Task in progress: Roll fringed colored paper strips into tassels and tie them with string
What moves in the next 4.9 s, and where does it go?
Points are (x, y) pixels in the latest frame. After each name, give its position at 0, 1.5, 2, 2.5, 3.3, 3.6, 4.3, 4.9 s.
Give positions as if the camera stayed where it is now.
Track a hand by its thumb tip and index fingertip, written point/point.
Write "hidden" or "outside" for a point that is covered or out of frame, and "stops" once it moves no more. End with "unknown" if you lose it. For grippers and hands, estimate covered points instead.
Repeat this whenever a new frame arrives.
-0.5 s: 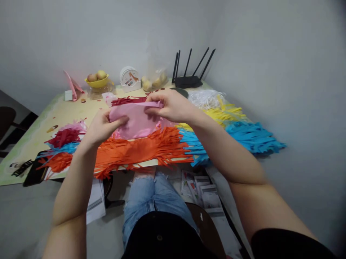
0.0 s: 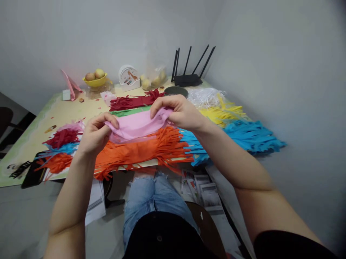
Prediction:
pink fringed paper sheet: (136, 125) (138, 129) (139, 133) (131, 135) (134, 145) (135, 140) (135, 133) (136, 130)
left hand: (120, 126)/(116, 128) (134, 135)/(132, 127) (131, 131)/(118, 140) (129, 131)/(117, 142) (130, 143)/(113, 154) (126, 139)/(117, 149) (114, 141)/(121, 143) (126, 136)/(122, 137)
right hand: (161, 118)/(151, 120) (153, 121)/(153, 126) (148, 121)/(156, 125) (142, 138)/(131, 124) (140, 137)/(142, 138) (145, 136)/(154, 134) (159, 130)/(151, 137) (150, 128)/(150, 129)

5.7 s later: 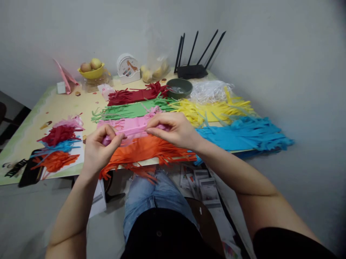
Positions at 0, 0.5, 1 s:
left hand: (122, 135)/(115, 143) (124, 135)/(124, 131) (124, 142)/(127, 143)
right hand: (148, 130)/(146, 132) (148, 128)/(144, 128) (153, 136)/(146, 139)

